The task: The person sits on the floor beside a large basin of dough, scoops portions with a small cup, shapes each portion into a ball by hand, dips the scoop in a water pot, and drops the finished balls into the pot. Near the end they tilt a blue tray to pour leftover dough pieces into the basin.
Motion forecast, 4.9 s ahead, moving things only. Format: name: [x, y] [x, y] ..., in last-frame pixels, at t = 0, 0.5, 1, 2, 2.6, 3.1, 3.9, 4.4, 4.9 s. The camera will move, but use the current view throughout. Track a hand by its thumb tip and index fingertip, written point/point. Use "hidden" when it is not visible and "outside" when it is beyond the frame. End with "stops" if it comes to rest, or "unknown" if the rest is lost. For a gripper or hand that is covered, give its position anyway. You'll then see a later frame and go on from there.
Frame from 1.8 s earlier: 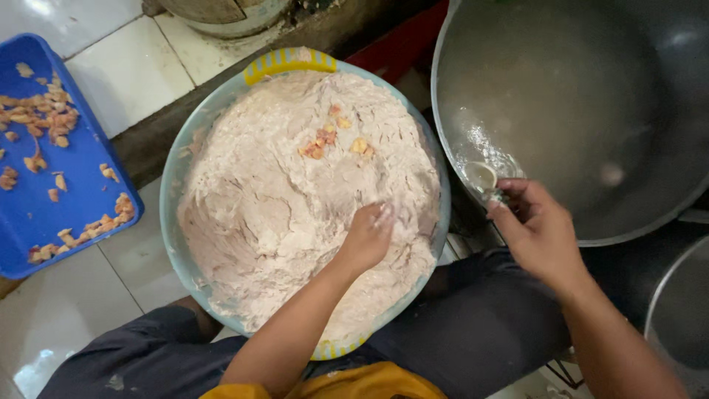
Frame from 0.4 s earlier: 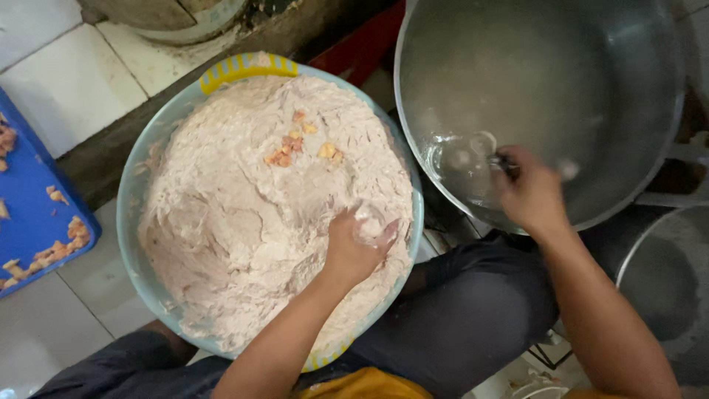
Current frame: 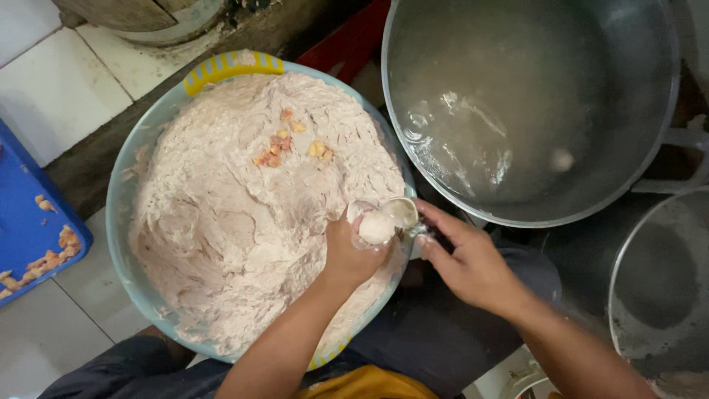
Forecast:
small metal scoop with black handle: [403, 216] [398, 217] [439, 131] [382, 225] [400, 228] [445, 187] [431, 196] [388, 228] [443, 190]
pale dough ball: [376, 227] [390, 212] [427, 126] hidden hidden hidden hidden hidden hidden
pale dough ball: hidden hidden hidden [367, 227] [392, 220] [439, 176] hidden hidden hidden
pale dough ball: hidden hidden hidden hidden hidden hidden [360, 226] [373, 233] [436, 180]
left hand: [391, 233]/[377, 213] [387, 247]/[372, 219] [379, 221]/[365, 226] [382, 226]/[367, 219] [342, 236]/[325, 230] [349, 254]/[341, 248] [390, 234]/[372, 220] [381, 234]/[371, 226] [372, 252]/[355, 247]
right hand: [423, 245]/[417, 203] [415, 231]/[400, 200] [441, 141]/[440, 114] [398, 249]/[392, 213] [416, 237]/[395, 233] [459, 195]/[437, 182] [448, 220]/[442, 194] [401, 255]/[398, 210] [455, 203]/[443, 179]

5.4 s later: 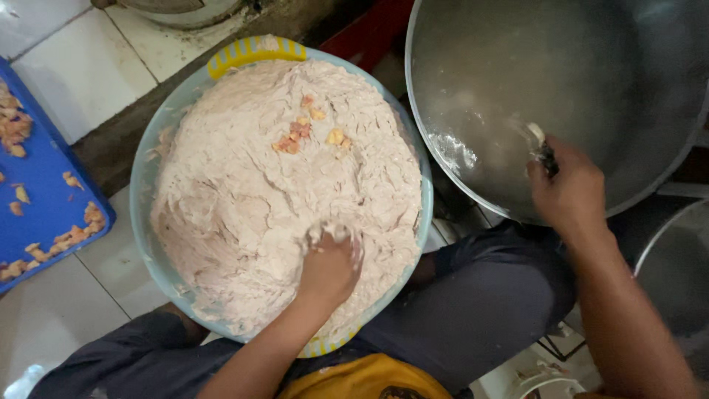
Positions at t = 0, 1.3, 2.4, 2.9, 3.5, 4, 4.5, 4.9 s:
small metal scoop with black handle: [538, 144] [419, 219] hidden [514, 120] [409, 209] [400, 222] [515, 137] [436, 181]
pale dough ball: hidden hidden hidden [361, 203] [369, 217] [392, 217] hidden hidden
left hand: [355, 244]/[350, 231] [404, 228]/[387, 214] [338, 162]/[328, 149] [384, 213]/[369, 193] [393, 218]/[373, 204] [389, 241]/[373, 217] [339, 190]/[328, 188] [384, 214]/[370, 206]
right hand: [533, 165]/[544, 144] [434, 242]/[424, 214] [468, 127]/[479, 122] [501, 155]/[521, 138] [420, 235]/[415, 205] [412, 234]/[399, 206] [515, 154]/[524, 125] [450, 203]/[446, 190]

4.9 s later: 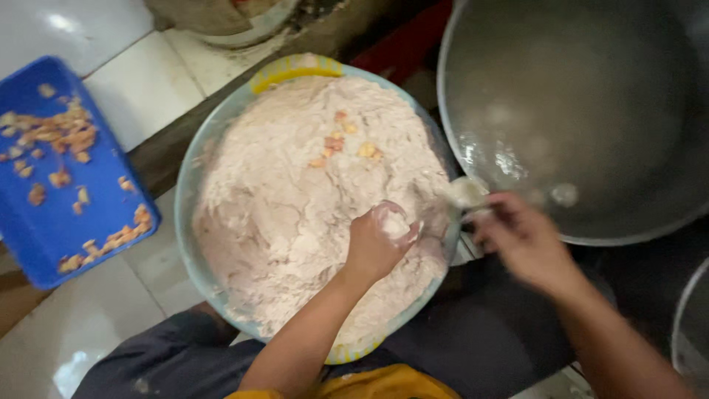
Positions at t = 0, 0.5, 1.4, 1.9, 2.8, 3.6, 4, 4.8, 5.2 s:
small metal scoop with black handle: [469, 196] [425, 240] [539, 127] [432, 222] [554, 133] [489, 173] [435, 206] [531, 157] [540, 152]
pale dough ball: [393, 224] [417, 234] hidden hidden hidden hidden hidden hidden hidden
pale dough ball: hidden hidden hidden [391, 224] [548, 123] hidden hidden hidden hidden
pale dough ball: hidden hidden hidden hidden hidden [384, 206] [394, 216] [524, 147] hidden
left hand: [414, 228]/[400, 219] [421, 249]/[407, 226] [413, 211]/[398, 192] [412, 227]/[396, 215] [350, 197]/[324, 183] [402, 218]/[392, 204] [416, 220]/[400, 206] [369, 189]/[358, 180] [385, 204]/[382, 194]
right hand: [482, 219]/[478, 206] [437, 256]/[424, 228] [528, 134]/[546, 107] [447, 242]/[443, 210] [541, 143]/[558, 115] [493, 195]/[500, 179] [449, 234]/[443, 204] [527, 178]/[525, 164] [537, 178]/[545, 160]

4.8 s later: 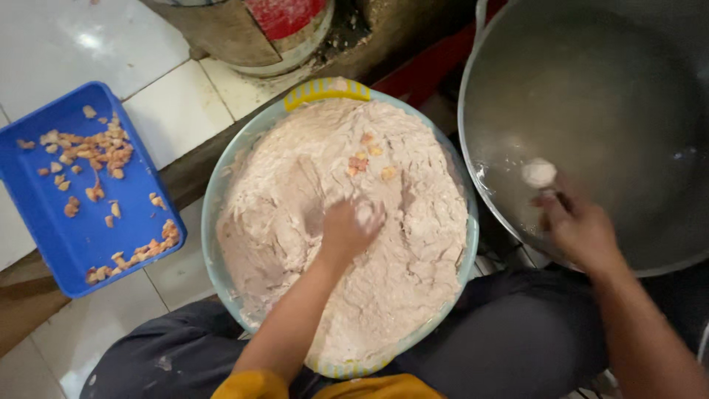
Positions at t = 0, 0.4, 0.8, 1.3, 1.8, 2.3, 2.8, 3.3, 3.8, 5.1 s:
small metal scoop with black handle: [545, 183] [554, 178] [449, 231] [457, 231] [580, 179] [462, 224] [435, 246] [501, 218] [572, 194] [479, 220]
pale dough ball: hidden hidden [410, 239] [451, 226] hidden hidden hidden hidden hidden hidden
pale dough ball: hidden hidden hidden hidden hidden [408, 234] [426, 241] [498, 209] hidden hidden
left hand: [387, 210]/[376, 201] [402, 225]/[399, 215] [430, 239]/[414, 231] [419, 250]/[405, 231] [401, 206]/[391, 200] [432, 241]/[422, 226] [434, 249]/[426, 234] [410, 223]/[399, 225] [416, 223]/[413, 220] [426, 256]/[407, 233]
right hand: [542, 203]/[539, 190] [552, 204]/[559, 186] [462, 254]/[456, 234] [475, 244]/[467, 220] [566, 187]/[580, 166] [477, 246]/[470, 233] [448, 264]/[439, 234] [516, 229]/[494, 222] [567, 215]/[579, 189] [495, 234]/[486, 209]

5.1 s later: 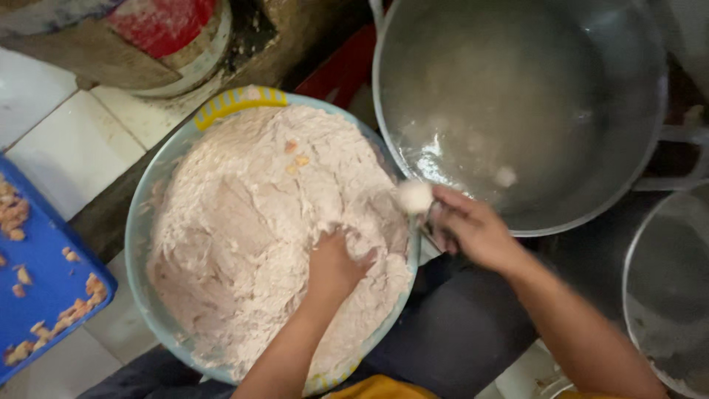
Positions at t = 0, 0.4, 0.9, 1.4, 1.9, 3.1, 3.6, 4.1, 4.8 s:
small metal scoop with black handle: [420, 205] [456, 168] [393, 246] [491, 164] [445, 186] [471, 160] [484, 159] [388, 237] [443, 154]
pale dough ball: hidden [366, 239] [385, 241] hidden hidden hidden hidden hidden hidden
pale dough ball: hidden hidden hidden hidden [358, 232] [463, 154] hidden hidden hidden
pale dough ball: hidden hidden hidden hidden hidden hidden [355, 227] [380, 235] hidden
left hand: [377, 250]/[355, 231] [387, 237]/[375, 236] [395, 258]/[378, 236] [320, 169]/[308, 173] [385, 237]/[371, 220] [353, 209]/[335, 209] [381, 226]/[365, 216] [392, 245]/[378, 228] [386, 216]/[375, 201]
right hand: [436, 215]/[425, 193] [464, 192]/[460, 172] [413, 253]/[396, 233] [490, 177]/[493, 149] [457, 208]/[461, 191] [465, 174]/[463, 148] [475, 187]/[478, 166] [404, 252]/[388, 228] [445, 154]/[445, 131]

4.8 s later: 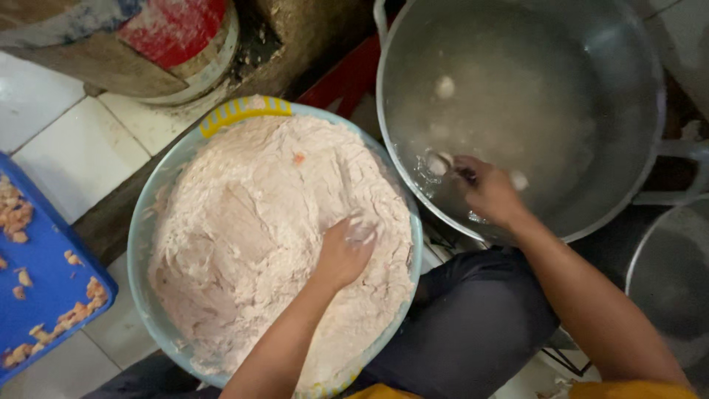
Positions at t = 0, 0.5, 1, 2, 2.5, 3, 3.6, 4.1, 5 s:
small metal scoop with black handle: [443, 164] [395, 226] [430, 173] [412, 206] [379, 229] [444, 132] [421, 141] [83, 235] [202, 168]
blue plastic tray: [35, 272] [35, 272] [35, 272] [35, 272] [35, 272] [35, 272] [35, 272] [35, 272] [71, 198]
pale dough ball: hidden [381, 230] [426, 163] hidden hidden hidden hidden hidden hidden
pale dough ball: hidden hidden hidden [358, 222] [371, 223] [437, 127] hidden hidden hidden
left hand: [387, 224]/[376, 209] [397, 233]/[381, 224] [367, 216]/[351, 214] [376, 223]/[369, 206] [381, 235]/[366, 219] [402, 155]/[387, 156] [354, 321]/[338, 273] [357, 324]/[352, 291] [338, 331]/[341, 293]
right hand: [445, 165]/[445, 142] [414, 247]/[404, 218] [437, 178]/[422, 164] [427, 225]/[419, 215] [392, 239]/[379, 221] [441, 142]/[447, 101] [401, 153]/[407, 136] [51, 270]/[73, 255] [187, 214]/[178, 201]

